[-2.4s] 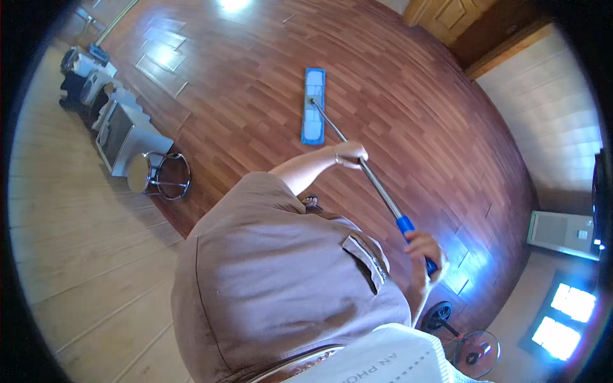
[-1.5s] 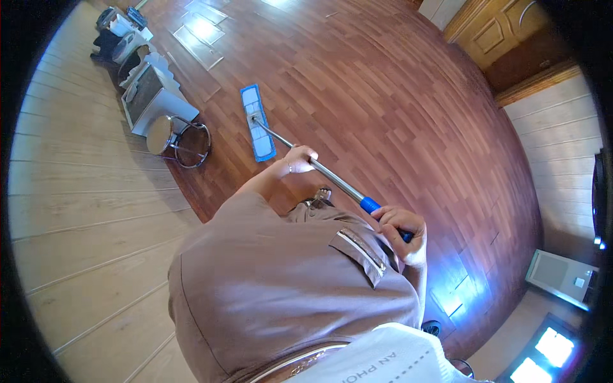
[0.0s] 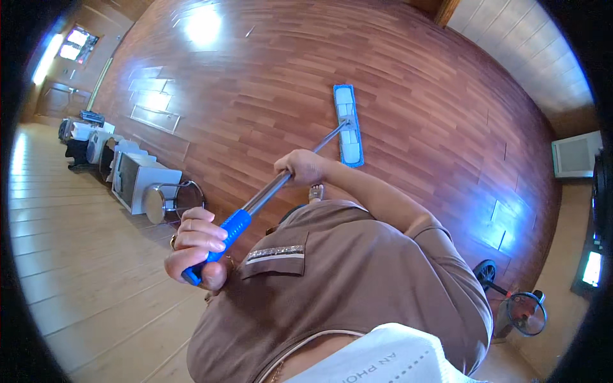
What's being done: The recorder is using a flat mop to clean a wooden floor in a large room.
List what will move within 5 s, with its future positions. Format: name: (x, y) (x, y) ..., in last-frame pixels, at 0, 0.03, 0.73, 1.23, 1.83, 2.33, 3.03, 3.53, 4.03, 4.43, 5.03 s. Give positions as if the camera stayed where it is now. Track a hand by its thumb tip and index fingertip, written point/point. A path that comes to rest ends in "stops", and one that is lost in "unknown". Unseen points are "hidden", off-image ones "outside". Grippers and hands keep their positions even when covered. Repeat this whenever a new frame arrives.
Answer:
blue flat mop with metal handle: (347, 124) (347, 123) (428, 146) (477, 205) (466, 274) (434, 308) (442, 280) (442, 206) (377, 140) (385, 140) (469, 212)
left hand: (217, 288)/(196, 253) (214, 283)/(197, 253) (255, 170)/(253, 160) (395, 190)/(395, 183) (418, 218)/(423, 213) (422, 227)/(426, 223) (410, 230)/(418, 218) (326, 253)/(327, 219) (264, 278)/(247, 245) (238, 262)/(231, 227) (385, 204)/(386, 189)
right hand: (282, 186)/(289, 176) (285, 182)/(291, 173) (336, 149)/(339, 146) (413, 176)/(420, 183) (425, 225)/(425, 236) (407, 251)/(407, 254) (398, 229)/(398, 239) (372, 187)/(381, 195) (319, 165)/(324, 162) (315, 164)/(319, 161) (405, 186)/(409, 186)

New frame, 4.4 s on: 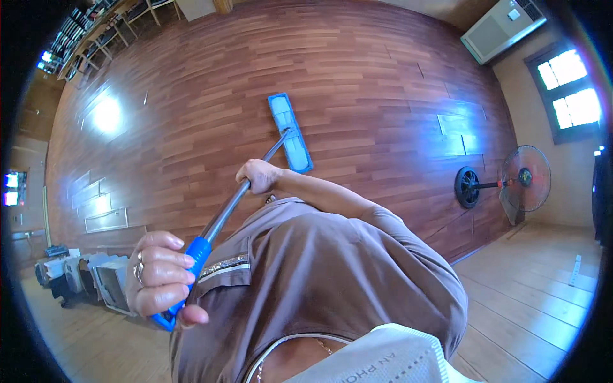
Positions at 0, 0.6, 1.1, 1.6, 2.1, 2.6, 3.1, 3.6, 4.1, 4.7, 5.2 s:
blue flat mop with metal handle: (289, 132) (412, 145) (449, 207) (439, 247) (445, 218) (398, 160) (325, 169) (339, 170) (341, 160) (315, 171) (298, 242)
left hand: (213, 320)/(185, 294) (313, 192)/(307, 177) (379, 187)/(378, 179) (386, 191)/(385, 185) (411, 203)/(404, 189) (424, 273)/(410, 254) (451, 215)/(439, 194) (435, 156)/(431, 145) (407, 148)/(398, 149) (388, 146)/(384, 147) (333, 167)/(328, 181)
right hand: (248, 190)/(250, 184) (343, 159)/(346, 156) (387, 193)/(389, 194) (385, 220)/(387, 221) (382, 204)/(388, 207) (346, 182)/(358, 179) (427, 188)/(426, 157) (556, 195)/(557, 171) (569, 153)/(561, 148) (549, 137)/(537, 144) (512, 117)/(502, 114)

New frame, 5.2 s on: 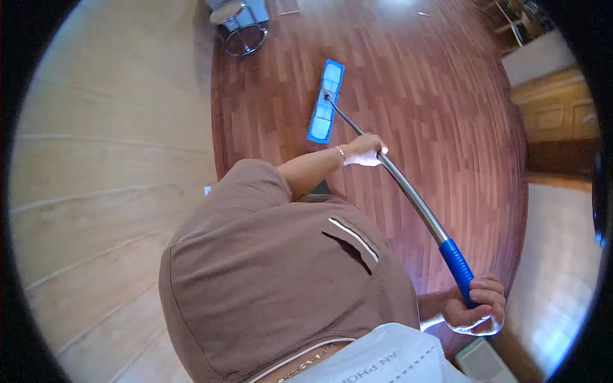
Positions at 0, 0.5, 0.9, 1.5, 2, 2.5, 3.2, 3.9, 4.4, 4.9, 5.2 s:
blue flat mop with metal handle: (327, 100) (259, 121) (267, 167) (266, 103) (276, 76) (349, 84) (403, 157) (391, 77) (327, 31) (275, 40) (287, 24)
left hand: (386, 162)/(373, 156) (328, 137)/(322, 137) (333, 173)/(333, 166) (312, 127)/(313, 125) (318, 115)/(318, 113) (375, 174)/(378, 171) (359, 257)/(362, 258) (407, 177)/(408, 172) (381, 96)/(377, 93) (333, 80)/(329, 79) (342, 68)/(342, 67)
right hand: (490, 315)/(488, 302) (508, 201)/(483, 187) (559, 265)/(527, 248) (404, 192)/(397, 191) (377, 181)/(375, 183) (384, 369)/(377, 328) (265, 310)/(288, 309) (373, 258)/(391, 246) (400, 136)/(410, 122) (370, 87)/(370, 87) (395, 58)/(396, 62)

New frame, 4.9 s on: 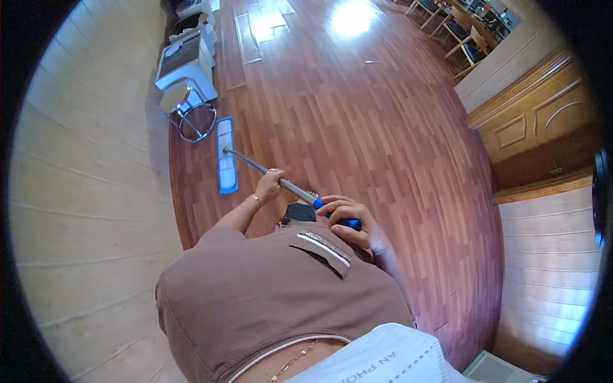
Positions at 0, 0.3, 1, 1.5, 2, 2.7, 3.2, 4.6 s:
blue flat mop with metal handle: (226, 153) (237, 131) (345, 101) (398, 163) (398, 135) (315, 68) (246, 87) (372, 153)
left hand: (287, 182)/(283, 181) (294, 166)/(295, 165) (371, 193)/(371, 188) (381, 282)/(385, 280) (402, 233)/(405, 230) (344, 131)/(347, 131) (296, 136)/(297, 133) (374, 191)/(378, 186)
right hand: (335, 230)/(335, 226) (361, 193)/(360, 195) (403, 246)/(399, 243) (403, 323)/(399, 320) (413, 283)/(409, 284) (364, 159)/(360, 157) (335, 159)/(333, 159) (332, 212)/(344, 179)

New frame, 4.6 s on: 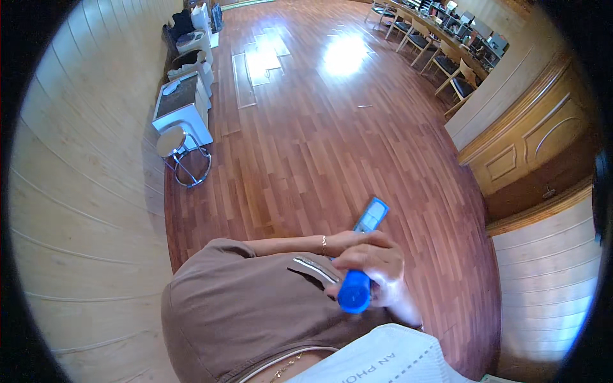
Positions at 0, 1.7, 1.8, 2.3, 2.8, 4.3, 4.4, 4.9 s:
blue flat mop with metal handle: (369, 221) (422, 342) (414, 351) (413, 353) (410, 353) (411, 205) (400, 201) (422, 205)
left hand: (370, 251)/(374, 246) (402, 275)/(409, 269) (401, 295)/(411, 292) (429, 300)/(435, 304) (436, 304)/(439, 301) (429, 319)/(428, 295) (424, 312)/(420, 289) (414, 295)/(412, 267)
right hand: (331, 288)/(343, 260) (376, 299)/(385, 302) (376, 312)/(382, 319) (384, 328)/(380, 336) (389, 332)/(385, 338) (353, 235)/(359, 234) (344, 231)/(350, 230) (355, 218)/(362, 218)

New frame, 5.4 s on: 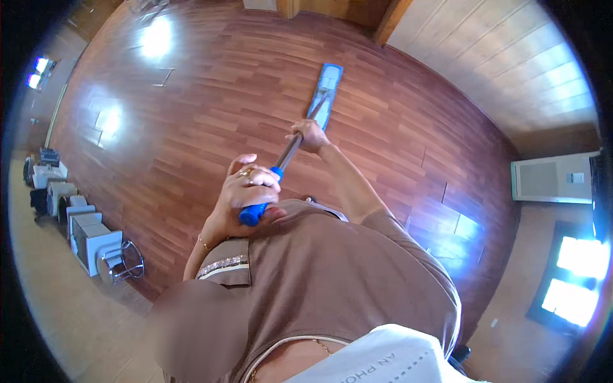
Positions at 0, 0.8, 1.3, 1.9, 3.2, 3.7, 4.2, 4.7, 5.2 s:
blue flat mop with metal handle: (325, 97) (414, 165) (391, 149) (302, 58) (186, 148) (216, 66) (289, 27) (361, 46) (400, 88)
left hand: (282, 213)/(273, 202) (340, 177)/(342, 171) (316, 148)/(314, 143) (262, 125)/(254, 119) (282, 197)/(260, 220) (248, 132)/(237, 133) (261, 107)/(255, 104) (290, 100)/(286, 94) (306, 114)/(304, 109)
right hand: (286, 140)/(297, 137) (380, 164)/(382, 167) (363, 152)/(370, 154) (287, 106)/(298, 101) (232, 204)/(234, 199) (229, 126)/(229, 123) (271, 89)/(272, 86) (325, 95)/(327, 91) (353, 117)/(357, 123)

